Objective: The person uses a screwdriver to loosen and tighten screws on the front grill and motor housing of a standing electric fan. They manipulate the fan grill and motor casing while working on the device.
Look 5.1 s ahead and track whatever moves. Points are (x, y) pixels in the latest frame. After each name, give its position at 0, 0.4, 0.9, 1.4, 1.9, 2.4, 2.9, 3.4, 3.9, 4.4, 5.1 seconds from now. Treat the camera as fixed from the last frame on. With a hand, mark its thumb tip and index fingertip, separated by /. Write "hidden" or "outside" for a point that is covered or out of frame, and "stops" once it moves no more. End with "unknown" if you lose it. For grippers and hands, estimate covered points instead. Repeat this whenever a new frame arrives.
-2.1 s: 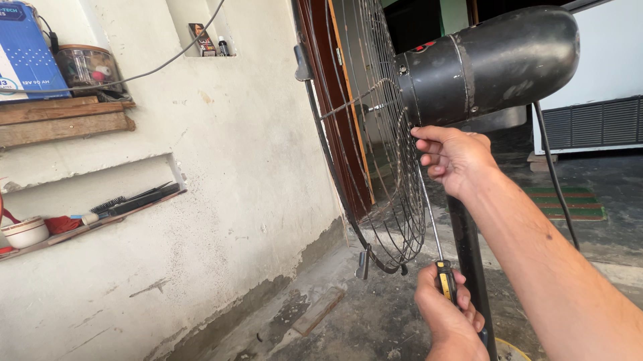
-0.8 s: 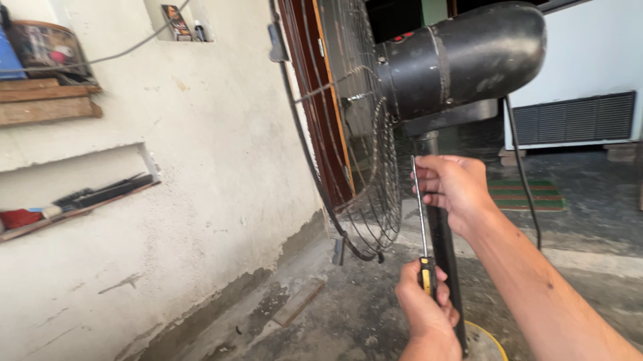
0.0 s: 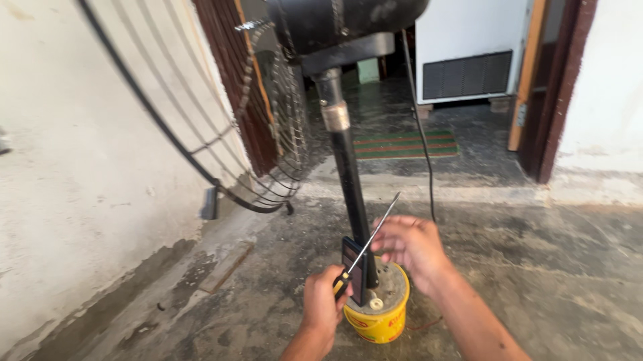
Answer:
black and yellow screwdriver: (355, 263) (367, 289) (374, 297) (373, 308) (372, 318) (371, 324) (369, 318) (380, 272) (386, 181) outside outside
black standing fan: (323, 60) (323, 60) (323, 60) (323, 60) (323, 60) (323, 60) (323, 60) (323, 60) (323, 60) (323, 60) (318, 25)
left hand: (339, 267)/(347, 292) (348, 294)/(353, 317) (356, 300)/(362, 319) (356, 313)/(364, 334) (355, 323)/(361, 348) (354, 329)/(358, 353) (352, 320)/(357, 341) (365, 276)/(376, 300) (370, 186)/(391, 208) outside outside
right hand: (382, 227)/(378, 226) (395, 284)/(396, 282) (403, 294)/(400, 292) (406, 276)/(404, 273) (407, 284)/(407, 279) (402, 295)/(403, 288) (403, 287)/(404, 287) (401, 245)/(388, 244) (380, 175)/(373, 184) (405, 2)/(385, 22) outside

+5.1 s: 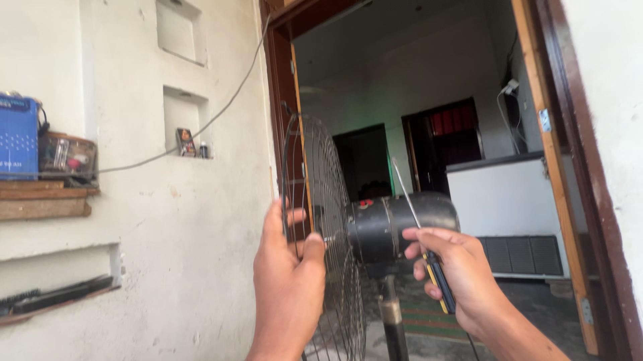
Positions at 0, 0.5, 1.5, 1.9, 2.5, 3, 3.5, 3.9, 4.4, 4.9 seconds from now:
black and yellow screwdriver: (423, 246) (419, 232) (486, 190) (493, 180) (524, 171) (540, 179) (536, 182) (472, 174) (327, 299) (314, 318)
left hand: (318, 234)/(280, 196) (333, 233)/(309, 196) (419, 219)/(416, 192) (414, 213)/(428, 191) (301, 260)/(284, 251) (309, 328)/(293, 339) (345, 318)/(345, 313) (377, 315)/(367, 300) outside outside
right hand: (422, 232)/(405, 236) (414, 218)/(395, 223) (435, 196)/(434, 203) (441, 199)/(437, 193) (474, 192)/(466, 194) (489, 191)/(475, 196) (487, 193)/(476, 201) (468, 207)/(484, 165) (334, 310)/(345, 304) (331, 334)/(340, 339)

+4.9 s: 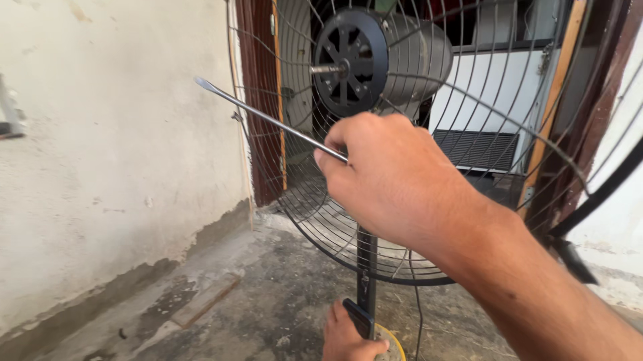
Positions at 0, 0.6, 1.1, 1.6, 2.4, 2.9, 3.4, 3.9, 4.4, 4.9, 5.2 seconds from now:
black and yellow screwdriver: (296, 133) (285, 154) (283, 180) (277, 204) (283, 190) (308, 157) (337, 164) (369, 159) (393, 149) (412, 110) (392, 114)
black standing fan: (370, 75) (367, 83) (371, 109) (374, 139) (372, 131) (368, 77) (371, 73) (374, 68) (380, 68) (380, 71) (383, 75)
blue smartphone: (360, 321) (344, 324) outside outside outside outside hidden hidden hidden hidden hidden
left hand: (382, 343)/(333, 303) (364, 326)/(342, 314) (325, 349)/(325, 360) (326, 356)/(339, 359) (319, 354)/outside (284, 207)/(314, 215) (321, 227)/(314, 224) (351, 246)/(339, 241) (285, 229)/(277, 244) (237, 172)/(234, 173) (172, 157)/(221, 185)
right hand: (324, 154)/(334, 169) (317, 177)/(326, 185) (314, 200)/(329, 219) (299, 219)/(319, 239) (309, 208)/(322, 221) (327, 175)/(339, 181) (366, 175)/(386, 139) (401, 170)/(413, 136) (409, 158)/(421, 127) (419, 128)/(429, 119) (389, 122)/(409, 116)

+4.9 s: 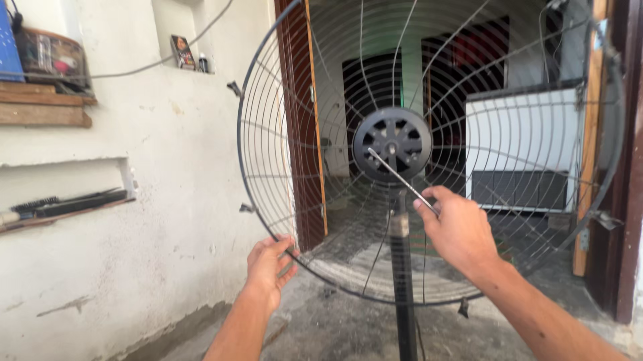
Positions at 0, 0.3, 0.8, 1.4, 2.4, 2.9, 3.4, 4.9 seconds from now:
black and yellow screwdriver: (414, 192) (399, 197) (389, 225) (404, 241) (567, 120) (459, 212) (437, 228) hidden
left hand: (286, 237)/(283, 237) (244, 230)/(276, 249) (275, 232)/(289, 257) (337, 250)/(344, 247) (496, 233)/(460, 224) (505, 239)/(489, 235) (390, 185)/(393, 185) (415, 181)/(400, 196)
right hand: (419, 207)/(429, 197) (395, 205)/(412, 195) (376, 211)/(383, 218) (379, 207)/(373, 238) (513, 183)/(558, 137) (448, 215)/(450, 227) (440, 227)/(424, 225) unknown

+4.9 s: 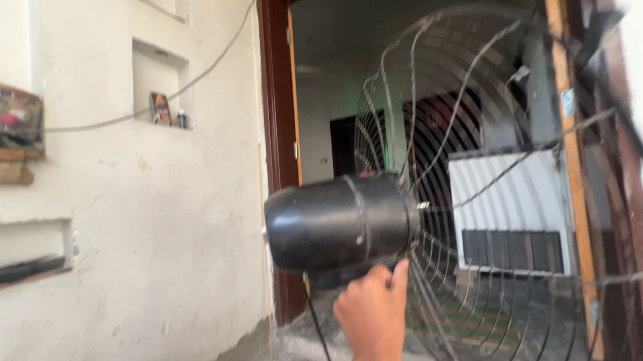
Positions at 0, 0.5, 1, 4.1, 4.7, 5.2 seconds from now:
black and yellow screwdriver: hidden hidden hidden hidden (494, 332) (496, 345)
left hand: (403, 265)/(386, 283) (404, 254)/(390, 273) (418, 249)/(424, 259) (430, 257)/(429, 255) (424, 248)/(424, 248) (424, 249)/(424, 249)

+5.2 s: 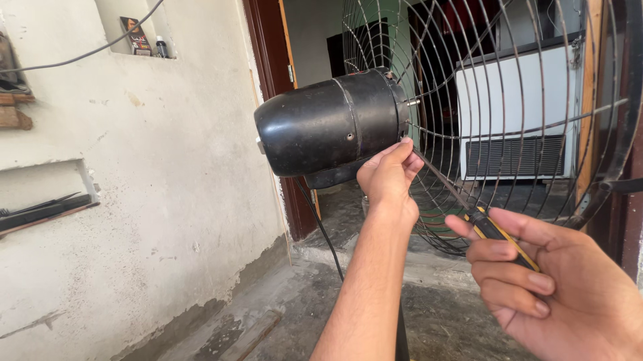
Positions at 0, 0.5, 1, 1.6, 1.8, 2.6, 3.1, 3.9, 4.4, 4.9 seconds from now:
black and yellow screwdriver: (470, 211) (470, 218) (467, 220) (461, 222) (467, 221) (460, 223) (461, 217) (460, 224) (467, 213) (462, 210)
right hand: (507, 218)/(465, 226) (490, 229)/(476, 239) (493, 232)/(477, 241) (489, 237)/(472, 244) (483, 242)/(479, 244) (485, 239)/(473, 245) (485, 237)/(472, 245) (487, 247)/(459, 259) (482, 236)/(478, 239) (475, 219)/(469, 229)

